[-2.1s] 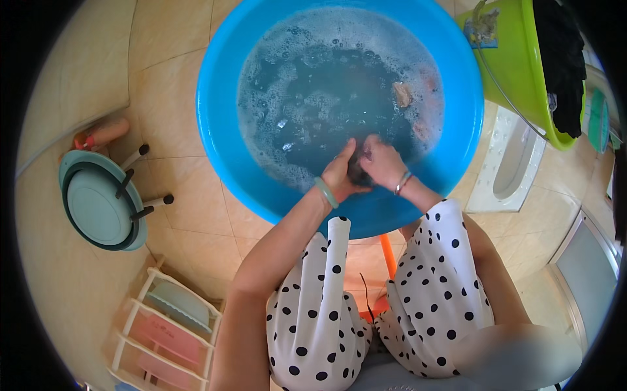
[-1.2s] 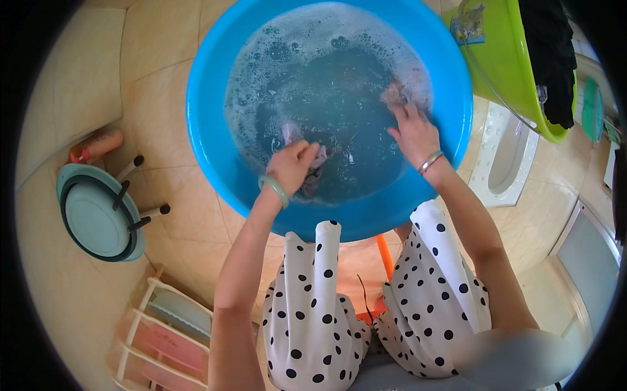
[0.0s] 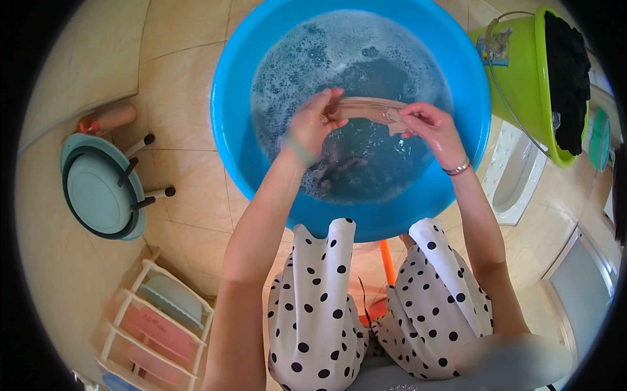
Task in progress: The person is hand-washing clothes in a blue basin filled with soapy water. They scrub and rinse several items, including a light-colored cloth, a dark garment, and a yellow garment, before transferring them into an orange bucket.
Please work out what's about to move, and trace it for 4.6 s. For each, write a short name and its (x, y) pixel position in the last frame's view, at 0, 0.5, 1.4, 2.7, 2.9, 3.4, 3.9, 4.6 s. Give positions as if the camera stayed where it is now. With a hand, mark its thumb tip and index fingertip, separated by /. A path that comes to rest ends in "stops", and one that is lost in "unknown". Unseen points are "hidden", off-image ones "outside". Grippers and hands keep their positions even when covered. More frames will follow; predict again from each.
lilac and grey socks: (328, 168) (328, 168) (328, 168) (328, 168) (317, 161) (302, 140) (337, 128) (329, 142)
small beige sock: (369, 109) (357, 95) (346, 125) (316, 106) (320, 120) (301, 162) (348, 153) hidden
left hand: (328, 93)/(340, 93) (325, 103)/(331, 108) (337, 112)/(343, 122) (302, 113)/(291, 101) (309, 145)/(298, 136) (309, 139)/(320, 136) (385, 155)/(363, 125) (372, 148)/(379, 132)
right hand: (405, 119)/(401, 114) (365, 110)/(366, 93) (336, 98)/(343, 104) (332, 125)/(333, 113) (332, 161)/(327, 139) (325, 165)/(326, 155) (379, 112)/(369, 109) (355, 133)/(358, 114)

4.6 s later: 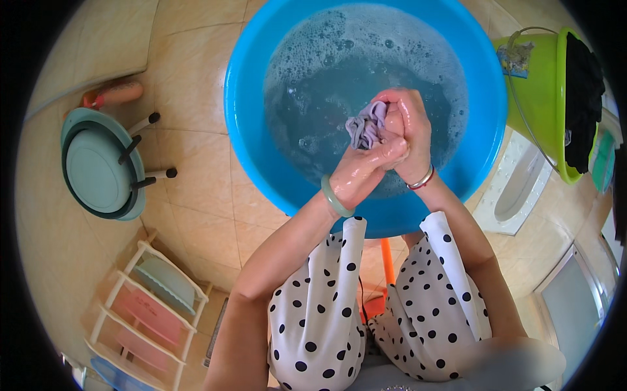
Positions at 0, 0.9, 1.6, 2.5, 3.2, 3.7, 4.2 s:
lilac and grey socks: (367, 125) (405, 144) (414, 133) (397, 118) (247, 147) (231, 175) (241, 175)
small beige sock: hidden (415, 182) hidden hidden hidden (246, 176) hidden
left hand: (395, 139)/(402, 124) (414, 157)/(447, 172) (425, 176)/(412, 174) (399, 139)/(389, 129) (248, 178)/(249, 179) (232, 185)/(223, 185) (207, 161)/(246, 129)
right hand: (378, 122)/(382, 104) (447, 150)/(415, 137) (382, 116)/(370, 130) (404, 81)/(401, 107) (389, 87)/(345, 88) (406, 106)/(367, 112) (505, 149)/(447, 116)

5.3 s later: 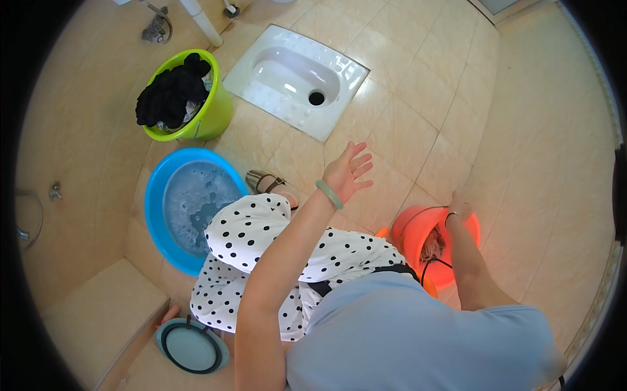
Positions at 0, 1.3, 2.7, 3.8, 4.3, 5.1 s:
orange bucket: (434, 244) (185, 158) (119, 272) (152, 279) stops
mustard yellow garment: hidden hidden (157, 250) (177, 215) (195, 212) (181, 219)
dark purple garment: hidden hidden (188, 221) (188, 221) (217, 196) (213, 203)
left hand: (353, 142)/(365, 146) (122, 223)/(110, 221) (149, 326)/(154, 322) (193, 227)/(172, 227) (233, 218)/(210, 205) (190, 216)/(183, 223)
right hand: (455, 195)/(464, 202) (233, 158)/(225, 141) (122, 281)/(120, 277) (199, 208)/(183, 203) (219, 214)/(205, 208) (194, 199)/(197, 199)

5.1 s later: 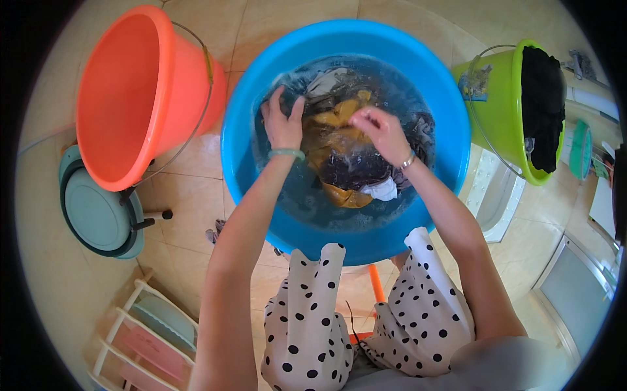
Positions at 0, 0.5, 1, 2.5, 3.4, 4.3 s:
mustard yellow garment: (341, 147) (346, 202) stops
grey garment: (323, 88) (342, 109) (397, 141) (344, 110) (324, 117) (344, 121)
dark purple garment: (367, 166) (394, 149) (383, 191) (419, 156) stops
left hand: (304, 101)/(280, 88) (320, 93)/(323, 90) (323, 77)/(332, 68) (319, 94)/(317, 87) (299, 114)/(314, 107) (300, 91)/(331, 94)
right hand: (356, 120)/(354, 122) (381, 156)/(390, 137) (372, 162)/(377, 148) (355, 101)/(364, 81) (296, 136)/(308, 135) (298, 189)/(299, 177)

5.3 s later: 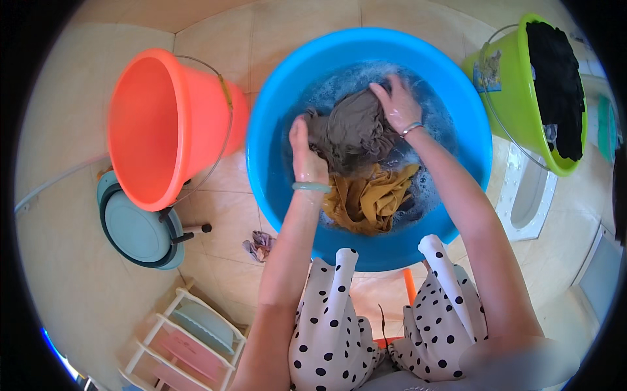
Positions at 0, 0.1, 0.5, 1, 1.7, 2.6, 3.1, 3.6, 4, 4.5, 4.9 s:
grey garment: (353, 129) (340, 132) (331, 142) (339, 145) (337, 131) (332, 144) (347, 143) (340, 138) (329, 156) (297, 155) (333, 126)
left hand: (299, 122)/(301, 114) (299, 126)/(292, 123) (297, 120)/(328, 116) (302, 108)/(341, 98) (305, 131)/(292, 119) (311, 110)/(333, 100) (314, 120)/(319, 117) (314, 128)/(315, 116) (295, 117)/(328, 106) (290, 139)/(302, 123) (312, 136)/(292, 119)
right hand: (374, 86)/(386, 76) (359, 113)/(367, 90) (326, 139)/(332, 124) (296, 208)/(294, 193) (359, 100)/(371, 82) (292, 213)/(291, 204) (344, 97)/(346, 98) (349, 99)/(356, 92) (307, 229)/(300, 223) (289, 172)/(298, 169) (359, 91)/(376, 79)

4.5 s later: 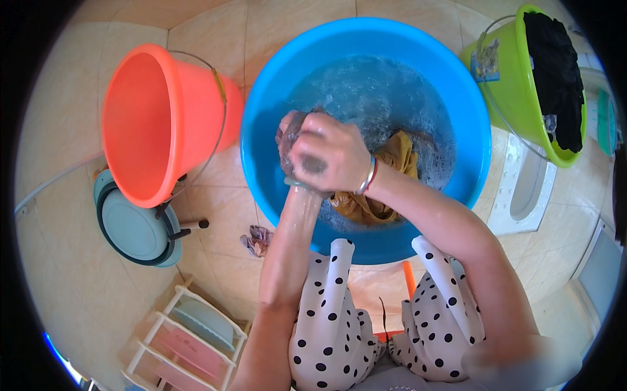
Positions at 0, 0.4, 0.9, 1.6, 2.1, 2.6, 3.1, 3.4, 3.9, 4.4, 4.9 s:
grey garment: (302, 142) (339, 114) (330, 127) (312, 133) (378, 114) (359, 124) (318, 135) (352, 108) (401, 121) (382, 109) (429, 113)
left hand: (295, 125)/(307, 109) (317, 123)/(296, 106) (295, 103)/(331, 95) (299, 118)/(308, 111) (355, 134)/(334, 111) (356, 124)/(353, 125) (282, 136)/(263, 118) (226, 129)/(226, 119) (374, 118)/(358, 116) (276, 123)/(291, 109) (352, 111)/(357, 91)
right hand: (293, 159)/(303, 156) (366, 79)/(383, 68) (320, 177)/(316, 168) (312, 135)/(318, 130) (414, 79)/(395, 80) (383, 111)/(375, 100) (365, 122)/(359, 119) (482, 75)/(462, 70) (454, 101)/(434, 101) (503, 86)/(493, 81) (489, 99)/(493, 73)

